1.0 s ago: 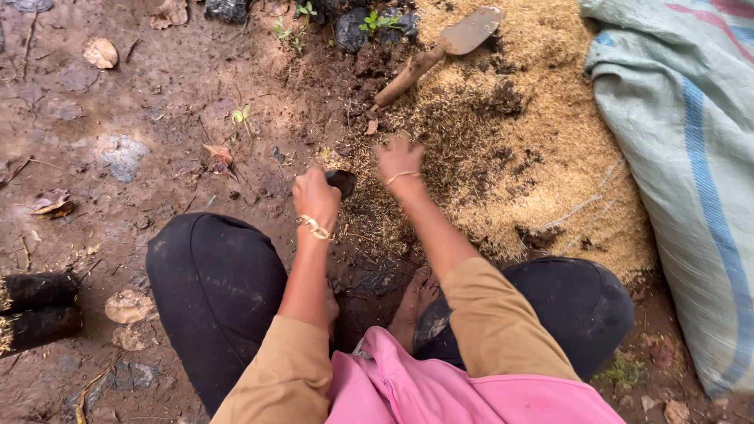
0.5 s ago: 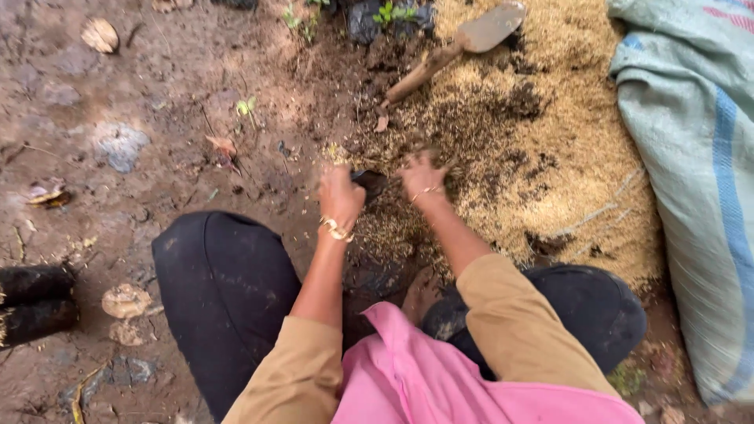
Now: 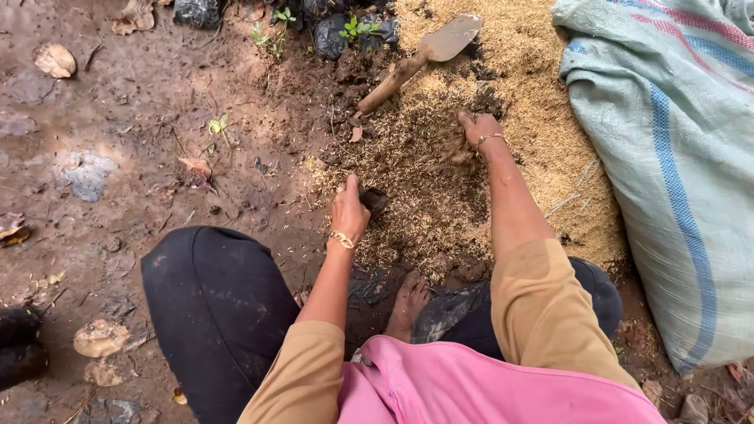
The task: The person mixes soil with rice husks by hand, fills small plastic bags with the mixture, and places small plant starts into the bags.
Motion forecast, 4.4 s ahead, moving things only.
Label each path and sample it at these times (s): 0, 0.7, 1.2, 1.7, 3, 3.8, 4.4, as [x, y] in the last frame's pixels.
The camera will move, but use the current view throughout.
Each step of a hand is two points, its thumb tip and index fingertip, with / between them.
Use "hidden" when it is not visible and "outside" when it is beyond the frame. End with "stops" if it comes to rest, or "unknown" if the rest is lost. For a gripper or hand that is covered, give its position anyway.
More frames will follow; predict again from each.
small black plastic planting bag: [372, 201] [361, 205] [358, 206] [353, 218] [353, 215] [368, 208] [357, 215]
left hand: [355, 210]/[361, 192] [353, 212]/[361, 198] [352, 217]/[356, 202] [358, 218]/[346, 198] [364, 224]/[347, 196] [388, 218]/[362, 193] [348, 221]/[351, 212]
right hand: [452, 122]/[465, 133] [397, 159]/[397, 164] [362, 206]/[369, 187] [364, 211]/[374, 212] [418, 159]/[426, 142] [412, 179]/[418, 166] [386, 227]/[384, 205]

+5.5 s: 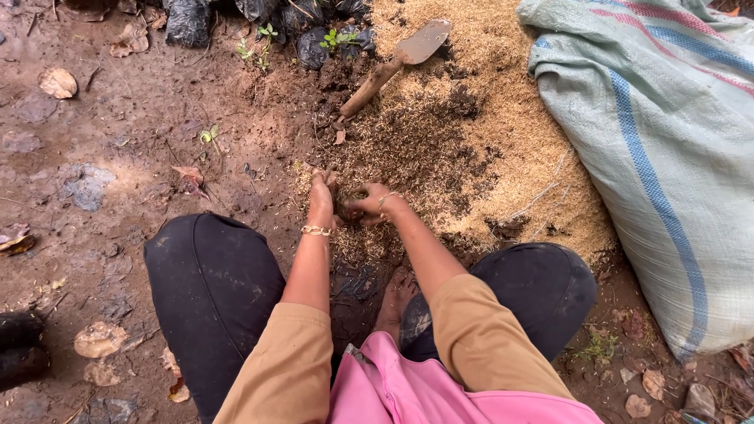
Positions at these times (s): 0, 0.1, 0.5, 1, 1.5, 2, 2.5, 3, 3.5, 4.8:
small black plastic planting bag: [348, 204] [344, 200] [343, 195] [334, 194] [342, 204] [349, 192] [340, 199] [346, 202] [338, 202] outside
left hand: [317, 174]/[326, 178] [317, 168]/[330, 172] [331, 153]/[332, 173] [349, 196]/[332, 183] [355, 216]/[347, 198] [337, 194]/[336, 187] [338, 192]/[326, 183] [338, 199]/[335, 193] [338, 191]/[324, 182] outside
right hand: [344, 202]/[356, 191] [345, 209]/[351, 196] [356, 206]/[347, 198] [364, 157]/[371, 143] [372, 201]/[370, 188] [362, 197]/[341, 180] [363, 186]/[357, 173] [365, 194]/[364, 181] [349, 198]/[343, 201] [383, 203]/[395, 177]

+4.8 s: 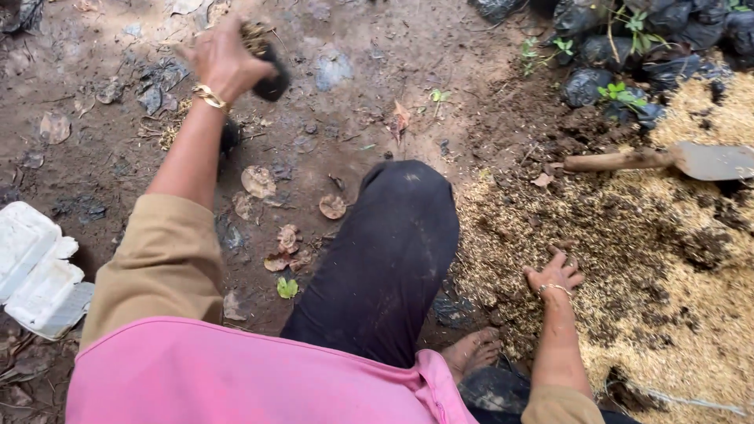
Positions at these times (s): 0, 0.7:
small black plastic planting bag: [265, 66] [239, 98]
left hand: [282, 72]/[250, 29] [244, 101]/[215, 76]

